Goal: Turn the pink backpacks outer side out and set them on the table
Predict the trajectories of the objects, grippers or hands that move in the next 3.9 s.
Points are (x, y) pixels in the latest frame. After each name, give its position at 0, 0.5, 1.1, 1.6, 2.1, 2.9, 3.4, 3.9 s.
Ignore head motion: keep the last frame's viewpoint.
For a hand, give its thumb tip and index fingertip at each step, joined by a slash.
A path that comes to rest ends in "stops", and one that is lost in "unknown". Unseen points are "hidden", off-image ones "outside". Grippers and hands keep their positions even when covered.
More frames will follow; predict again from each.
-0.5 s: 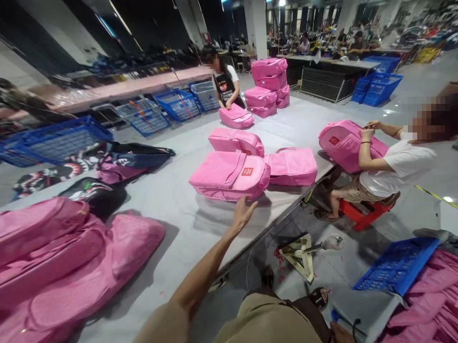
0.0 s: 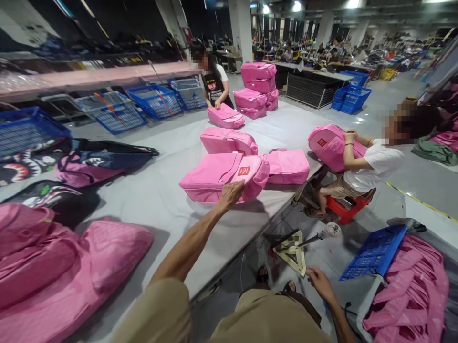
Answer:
pink backpack: (224, 175) (234, 233) (234, 237) (233, 235) (234, 234) (230, 239) (248, 234) (239, 234)
left hand: (245, 186)/(245, 182) (232, 260)/(235, 266) (227, 237)/(225, 240) (226, 237)/(225, 239) (227, 234)/(226, 235) (212, 250)/(211, 248) (228, 240)/(225, 237) (208, 223)/(206, 222)
right hand: (306, 269)/(306, 268) (245, 232)/(243, 223) (259, 242)/(252, 226) (259, 254)/(254, 238) (262, 251)/(250, 226) unknown

